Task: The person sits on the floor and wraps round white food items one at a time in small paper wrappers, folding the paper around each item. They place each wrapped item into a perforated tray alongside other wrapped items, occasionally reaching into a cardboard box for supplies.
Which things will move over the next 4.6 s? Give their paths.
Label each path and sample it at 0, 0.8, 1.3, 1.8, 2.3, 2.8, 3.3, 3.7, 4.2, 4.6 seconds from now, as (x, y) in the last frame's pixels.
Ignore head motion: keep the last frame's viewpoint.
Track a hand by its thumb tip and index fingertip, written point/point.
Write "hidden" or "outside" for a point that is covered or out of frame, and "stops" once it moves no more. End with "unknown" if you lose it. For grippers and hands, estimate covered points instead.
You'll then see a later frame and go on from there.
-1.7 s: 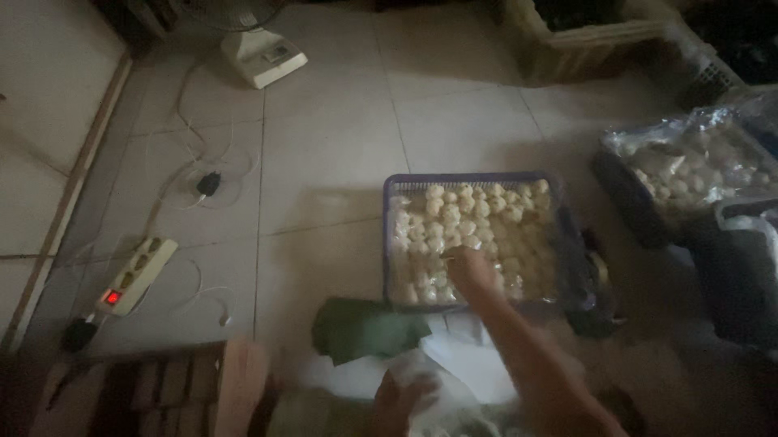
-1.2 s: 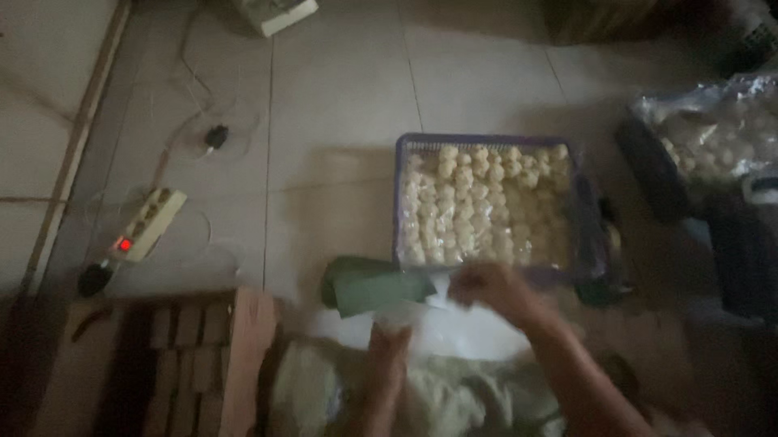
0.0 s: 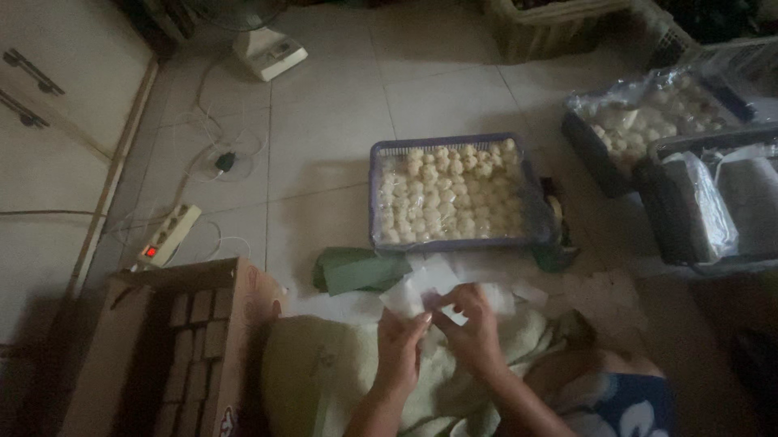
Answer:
white paper wrapper: (413, 293) (433, 316) (449, 309) (464, 308) (405, 317) hidden hidden hidden hidden hidden
green leaf wrapper: (365, 273) (365, 273) (365, 273) (363, 274) (385, 317) (435, 315) (421, 298) (426, 311) (440, 323) (503, 278)
left hand: (426, 315)/(417, 288) (426, 305)/(437, 305) (346, 278)/(335, 250) (334, 266)/(330, 268) (364, 287)/(386, 290) (412, 298)/(417, 288) (430, 308)/(419, 280) (423, 311)/(416, 282) (430, 309)/(424, 296) (454, 252)/(447, 253)
right hand: (436, 317)/(440, 298) (440, 326)/(441, 299) (456, 308)/(450, 304) (471, 308)/(466, 299) (423, 317)/(418, 305) (435, 319)/(431, 305) (438, 313)/(443, 283) (439, 315)/(437, 303) (444, 321)/(454, 307) (502, 266)/(506, 254)

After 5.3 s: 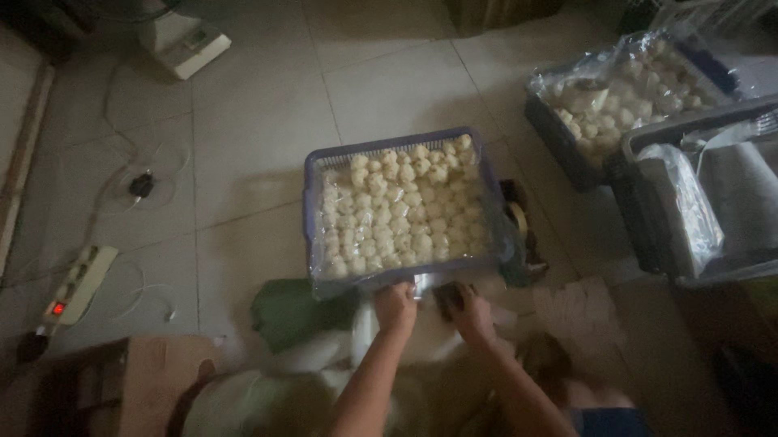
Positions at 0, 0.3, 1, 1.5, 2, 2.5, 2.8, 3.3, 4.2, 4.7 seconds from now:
green leaf wrapper: (449, 299) (455, 299) (365, 362) (378, 360) (384, 359) (389, 356) (362, 362) (343, 384) (362, 373) (419, 367)
clear plastic film: (424, 286) (390, 303) (366, 368) (378, 357) hidden hidden hidden hidden hidden hidden
small white label: hidden hidden hidden hidden hidden hidden (491, 318) (376, 366) (364, 358) hidden
left hand: (415, 281)/(413, 281) (369, 303)/(368, 301) (363, 376)/(365, 351) (387, 364)/(374, 337) (384, 354)/(386, 331) (400, 351)/(390, 326) (371, 354)/(361, 332) (349, 380)/(329, 339) (364, 374)/(355, 339) (398, 351)/(405, 349)
right hand: (443, 292)/(450, 273) (445, 290)/(452, 275) (388, 360)/(388, 345) (400, 354)/(396, 345) (483, 315)/(488, 297) (489, 302)/(489, 299) (491, 305)/(496, 298) (384, 370)/(383, 355) (379, 400)/(375, 366) (542, 259)/(558, 250)

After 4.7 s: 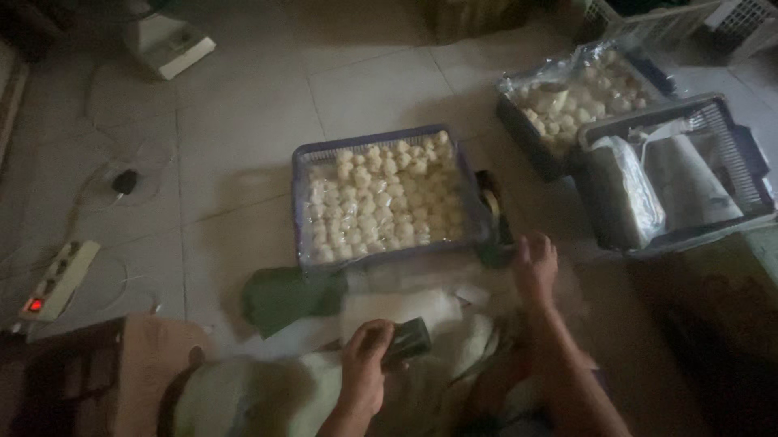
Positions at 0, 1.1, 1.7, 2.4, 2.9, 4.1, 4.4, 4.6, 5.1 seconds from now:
green leaf wrapper: (405, 340) (390, 323) (347, 363) (71, 373) hidden hidden hidden hidden hidden
white paper wrapper: hidden hidden hidden (330, 330) (330, 330) (380, 306) (372, 308) (296, 178) (358, 160)
round white food ball: hidden hidden hidden hidden hidden (342, 162) (342, 162) (342, 162) (359, 164)
left hand: (385, 325)/(391, 325) (392, 345)/(389, 334) (357, 368)/(349, 360) (90, 388)/(63, 390) (121, 401)/(118, 407) (349, 300)/(339, 297) (352, 299)/(358, 299) (282, 168)/(288, 162) (355, 169)/(357, 156)
right hand: (512, 240)/(525, 232) (483, 267)/(478, 267) (378, 363)/(371, 337) (300, 352)/(304, 292) (349, 341)/(347, 312) (412, 312)/(409, 305) (405, 321)/(404, 312) (405, 321)/(405, 315) (393, 311)/(393, 305)

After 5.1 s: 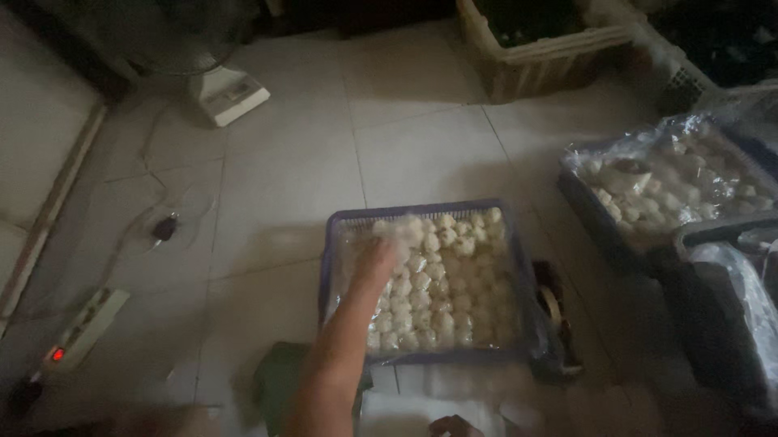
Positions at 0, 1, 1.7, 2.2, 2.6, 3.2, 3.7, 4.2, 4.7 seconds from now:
white paper wrapper: (399, 235) (412, 405) outside outside outside outside outside outside outside
round white food ball: (399, 239) hidden outside outside outside hidden hidden hidden hidden
green leaf wrapper: (309, 395) (309, 395) (309, 395) (309, 395) (309, 395) (309, 395) (316, 392) (323, 409) outside
left hand: (395, 242)/(398, 227) (407, 396)/(401, 381) outside outside/(334, 435) outside outside/(406, 434) (292, 412)/(265, 364) (303, 412)/(291, 411) outside
right hand: (422, 416)/(423, 404) outside/(441, 406) outside outside outside outside outside outside outside

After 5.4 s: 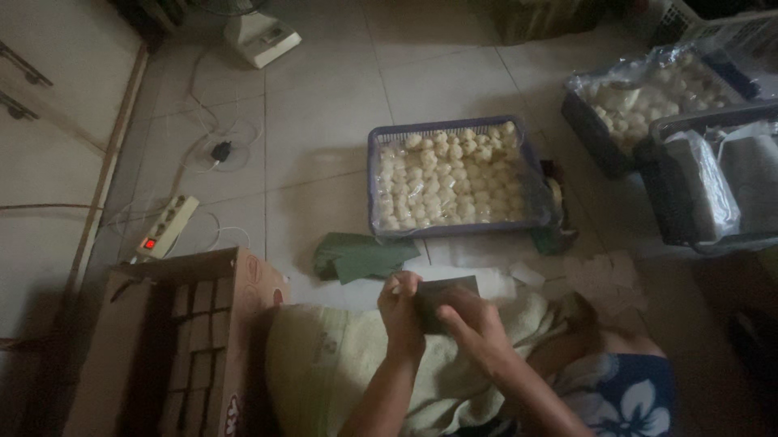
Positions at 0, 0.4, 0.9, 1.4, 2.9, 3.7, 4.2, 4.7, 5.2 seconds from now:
green leaf wrapper: (445, 303) (436, 291) (440, 289) (442, 286) (495, 255) (500, 251) (451, 278) (441, 289) (430, 315)
clear plastic film: hidden hidden hidden hidden (449, 254) (445, 257) (439, 287) (439, 289) hidden
left hand: (410, 274)/(419, 281) (442, 296)/(424, 267) (436, 292)/(423, 258) (441, 292)/(426, 269) (458, 240)/(445, 244) (438, 246)/(434, 244) (420, 278)/(427, 275) (444, 290)/(438, 272) (432, 312)/(426, 304)
right hand: (435, 313)/(435, 300) (450, 297)/(462, 269) (453, 294)/(452, 286) (454, 299)/(457, 291) (491, 258)/(502, 247) (488, 252)/(497, 241) (459, 285)/(462, 279) (464, 292)/(457, 287) (499, 279)/(497, 277)

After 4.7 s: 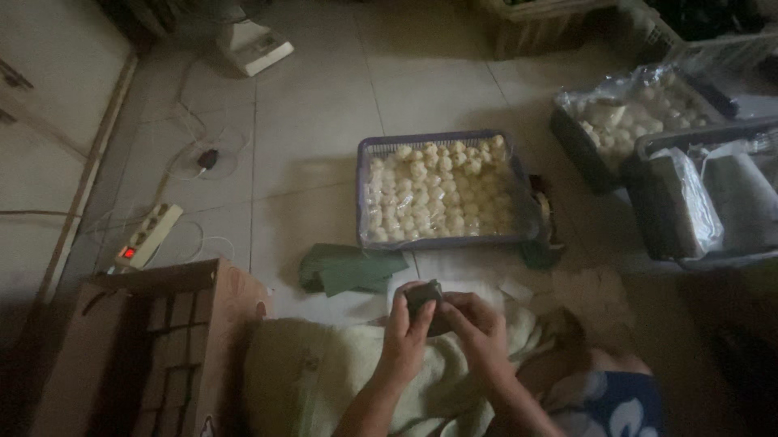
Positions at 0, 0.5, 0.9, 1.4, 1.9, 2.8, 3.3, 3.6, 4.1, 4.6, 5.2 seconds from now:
green leaf wrapper: (425, 306) (410, 334) (447, 323) (425, 328) (413, 332) (422, 317) (453, 332) (461, 326) (463, 309) (464, 311) (425, 335)
left hand: (430, 305)/(424, 286) (419, 327)/(413, 318) (454, 319)/(447, 299) (436, 324)/(425, 303) (422, 331)/(411, 301) (424, 317)/(422, 299) (433, 314)/(447, 317) (439, 311)/(447, 312) (461, 320)/(456, 311) (458, 333)/(458, 331) (420, 361)/(406, 329)
right hand: (450, 307)/(443, 302) (487, 293)/(485, 290) (504, 291)/(508, 276) (526, 276)/(529, 278) (453, 317)/(452, 311) (449, 333)/(442, 298) (575, 242)/(583, 237) (550, 245)/(548, 237) (558, 258)/(562, 260) (482, 321)/(486, 296) (442, 335)/(439, 310)

